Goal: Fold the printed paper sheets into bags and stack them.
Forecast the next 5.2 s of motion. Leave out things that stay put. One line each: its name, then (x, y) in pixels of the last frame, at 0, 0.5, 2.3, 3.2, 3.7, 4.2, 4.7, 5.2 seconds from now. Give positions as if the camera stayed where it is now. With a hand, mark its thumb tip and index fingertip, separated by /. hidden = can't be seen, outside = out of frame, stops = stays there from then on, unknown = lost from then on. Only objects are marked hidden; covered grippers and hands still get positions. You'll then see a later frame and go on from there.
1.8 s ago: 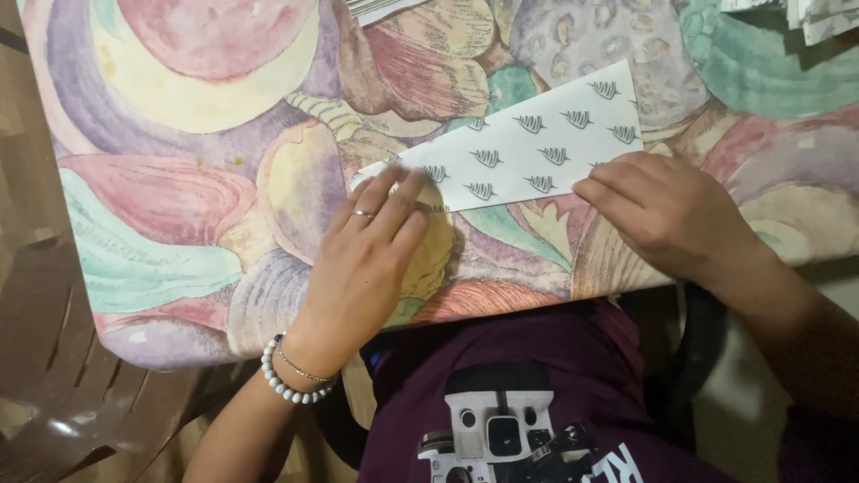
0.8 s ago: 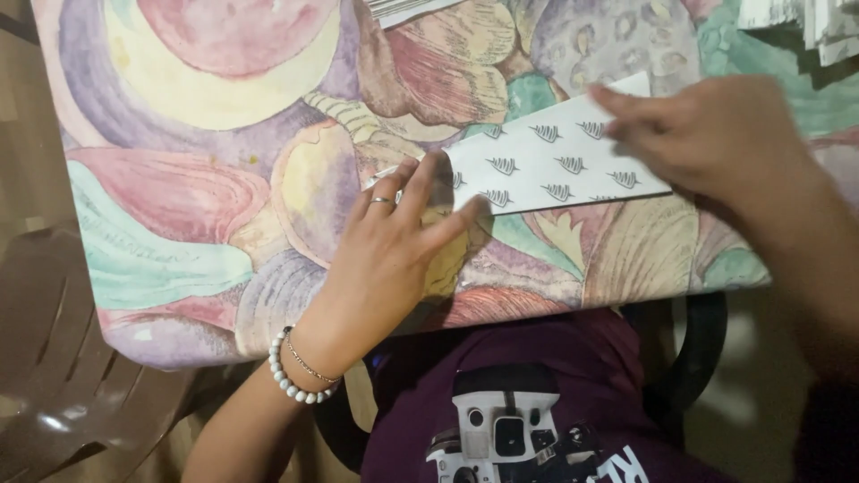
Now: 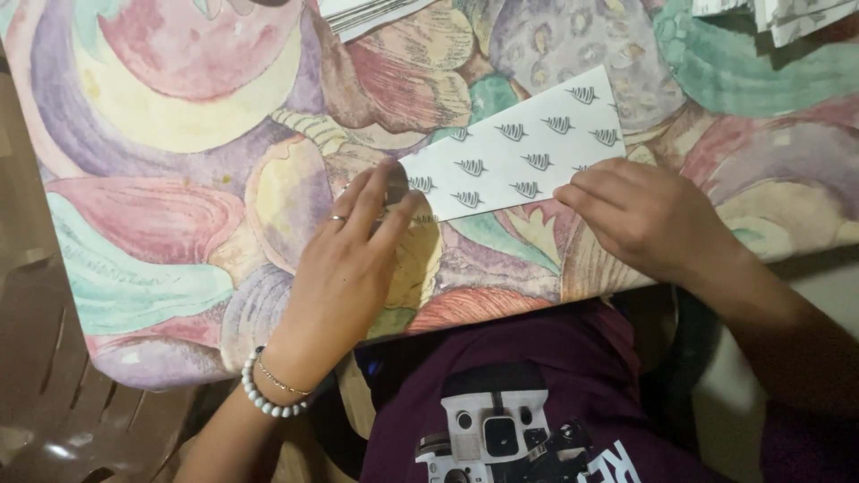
folded leaf-print paper bag: (507, 156) (496, 159) outside stops
left hand: (376, 240)/(414, 196) (383, 242)/(411, 189) outside outside (379, 25)/(383, 29) (374, 22)/outside (376, 12)/(376, 24) (379, 5)/outside
right hand: (583, 207)/(560, 193) (535, 129)/(518, 116) unknown

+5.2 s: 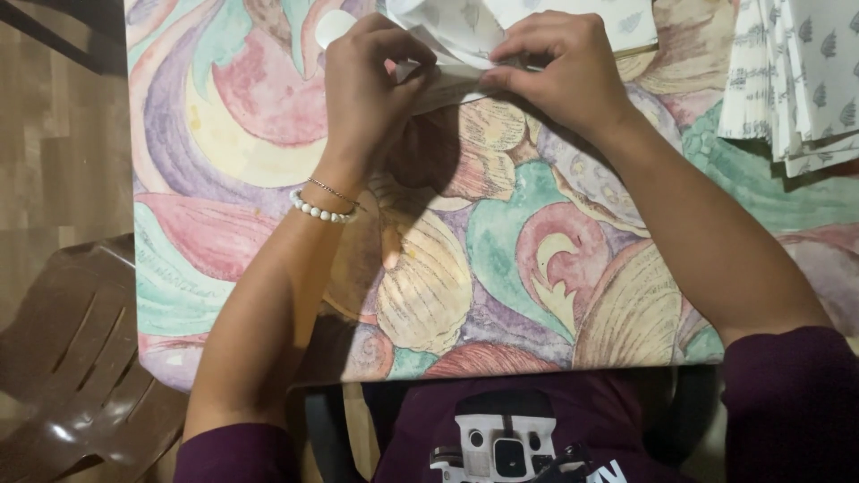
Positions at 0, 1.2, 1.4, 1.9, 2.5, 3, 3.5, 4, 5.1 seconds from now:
leaf-print paper sheet with logo: (510, 20) (525, 148) (522, 110) (524, 79) (513, 80) (515, 91) (520, 75) (518, 78) (535, 88)
left hand: (429, 67)/(431, 62) (452, 127)/(439, 93) (437, 124)/(431, 80) (381, 104)/(383, 91) (367, 105)/(375, 95) (365, 108)/(376, 97) (359, 99)/(368, 86) (348, 98)/(361, 87) (394, 120)/(407, 106)
right hand: (478, 76)/(488, 56) (490, 249)/(477, 215) (547, 176)/(615, 87) (587, 114)/(648, 14) (576, 123)/(645, 20) (591, 108)/(629, 47) (626, 132)/(618, 86) (613, 108)/(620, 84) (669, 50)/(780, 2)

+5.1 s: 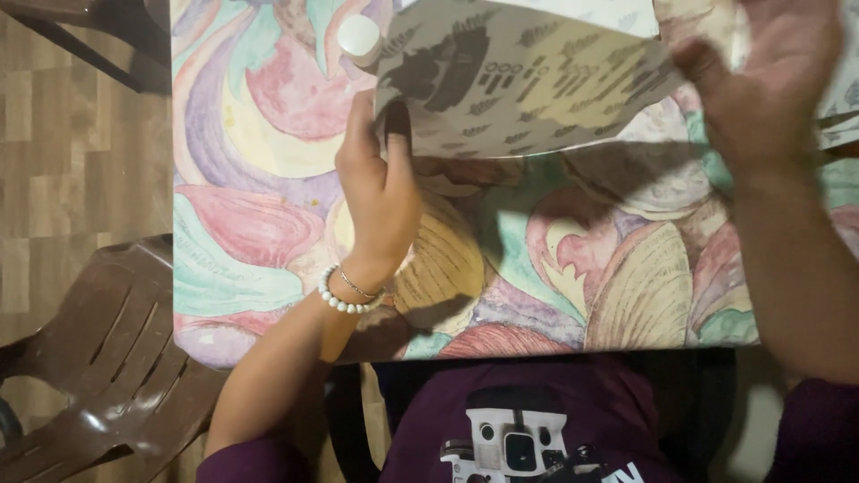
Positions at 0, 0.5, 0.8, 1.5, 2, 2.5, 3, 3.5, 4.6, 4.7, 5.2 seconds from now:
leaf-print paper sheet with logo: (523, 83) (513, 83) (503, 112) (518, 233) (505, 230) (510, 231) (509, 233) (513, 237) (507, 244) stops
left hand: (397, 115)/(409, 103) (397, 129)/(411, 117) (409, 164)/(418, 150) (439, 154)/(440, 158) (437, 143)/(433, 147) (426, 144)/(436, 144) (422, 147)/(437, 146) (419, 149)/(427, 156) (392, 161)/(397, 176) (377, 154)/(368, 178) (432, 190)/(445, 191)
right hand: (653, 49)/(753, 0) (562, 15)/(582, 2) (572, 26)/(588, 36) (500, 145)/(501, 147) (490, 145)/(494, 145) (500, 154)/(497, 150) (502, 157)/(497, 148) (512, 165)/(502, 156) (511, 172)/(491, 168) (514, 170)/(489, 167) (534, 178)/(492, 164)

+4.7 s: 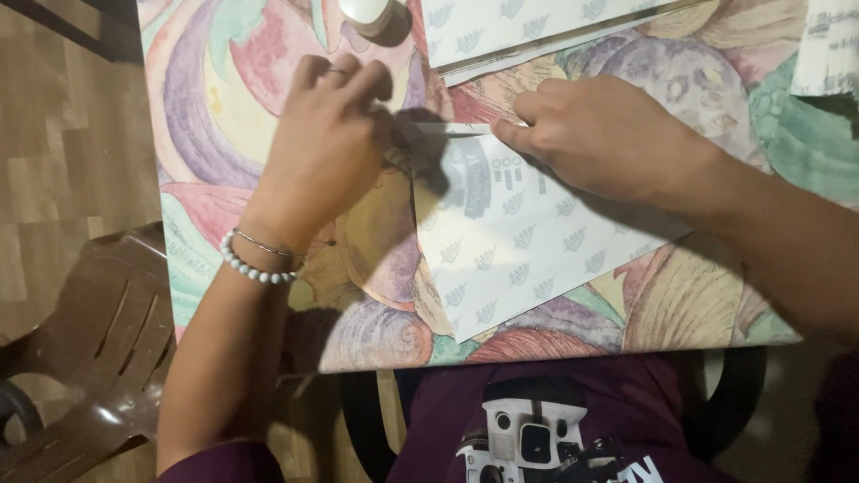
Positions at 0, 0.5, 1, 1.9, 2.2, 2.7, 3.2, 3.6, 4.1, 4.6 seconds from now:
leaf-print paper sheet with logo: (534, 220) (535, 219) (541, 219) (548, 209) (546, 208) (543, 208) (543, 212) (542, 210) (541, 205) (542, 199)
left hand: (383, 116)/(374, 145) (447, 157)/(461, 158) (446, 162)/(500, 115) (458, 172)/(464, 177) (461, 174)/(508, 121) (455, 171)/(511, 121) (455, 167)/(505, 123) (456, 168)/(515, 120) (504, 168)/(549, 113) (517, 166)/(568, 106)
right hand: (541, 130)/(511, 128) (564, 140)/(516, 124) (610, 137)/(530, 113) (642, 127)/(621, 118) (651, 131)/(617, 112) (676, 128)/(596, 107) (675, 137)/(563, 109) (655, 129)/(566, 116) (689, 138)/(629, 107) (677, 124)/(602, 112)

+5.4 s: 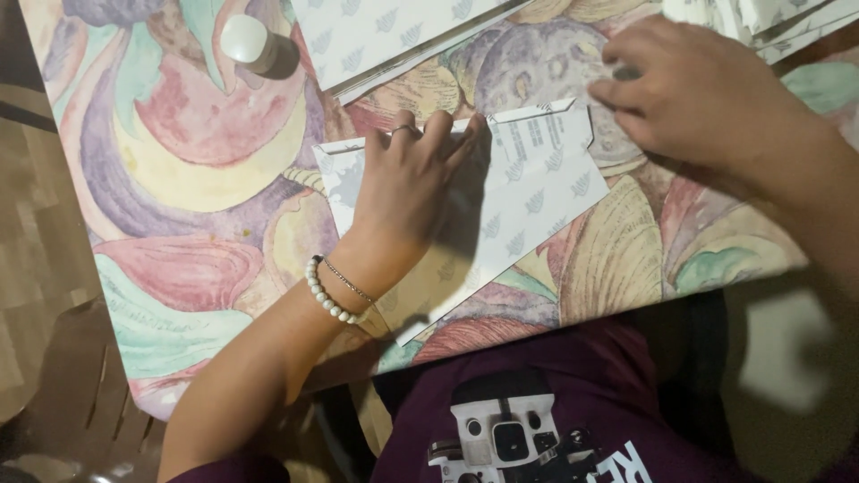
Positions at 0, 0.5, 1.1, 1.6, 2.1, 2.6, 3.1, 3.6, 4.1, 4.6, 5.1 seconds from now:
leaf-print paper sheet with logo: (467, 204) (458, 205) (464, 213) (467, 199) (461, 197) (484, 209) (538, 100) (499, 70) (570, 161) (528, 132) (512, 106)
left hand: (434, 178)/(478, 117) (427, 190)/(422, 112) (431, 198)/(406, 128) (470, 137)/(437, 97) (469, 102)/(497, 99) (480, 110)/(478, 102) (474, 62)/(465, 62) (393, 120)/(384, 76) (394, 158)/(370, 91) (357, 149)/(372, 132) (344, 127)/(346, 116)
right hand: (609, 112)/(584, 93) (491, 168)/(487, 98) (517, 168)/(516, 103) (598, 87)/(591, 64) (635, 67)/(623, 33) (633, 64)/(622, 42) (669, 51)/outside (607, 71)/outside (541, 117)/(462, 93) (605, 21)/outside (591, 70)/(599, 23)

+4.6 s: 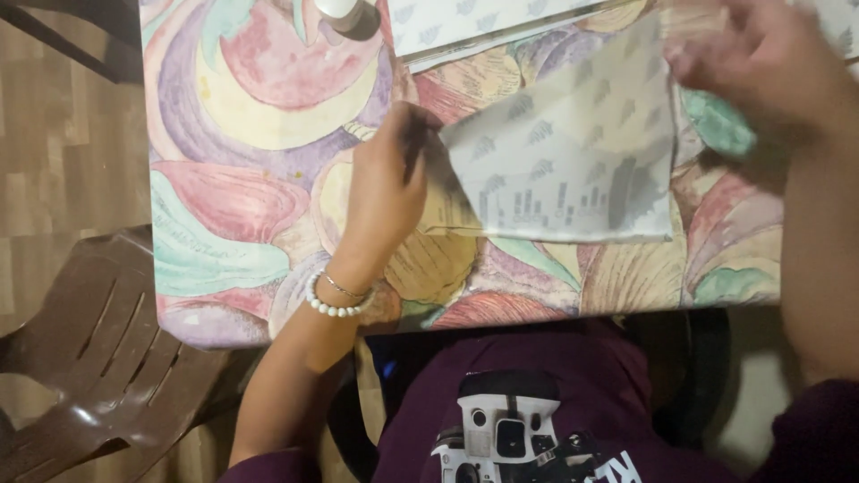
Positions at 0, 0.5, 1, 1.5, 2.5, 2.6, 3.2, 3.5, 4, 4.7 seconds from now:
leaf-print paper sheet with logo: (577, 154) (563, 130) (563, 123) (561, 125) (557, 139) (559, 140) (591, 158) (586, 161) stops
left hand: (417, 144)/(434, 130) (412, 121)/(413, 112) (424, 129)/(430, 122) (398, 152)/(418, 117) (411, 148)/(423, 138) (410, 148)/(425, 139) (442, 221)/(449, 209) (439, 224)/(449, 213) (439, 222)/(451, 211) (441, 233)/(469, 214)
right hand: (662, 69)/(692, 17) (638, 111)/(651, 71) (631, 106)/(651, 63) (624, 112)/(652, 58) (532, 253)/(526, 219) (516, 275)/(515, 225) (507, 278)/(508, 228) (508, 277)/(511, 229) (510, 218)/(497, 212) (540, 221)/(528, 211)

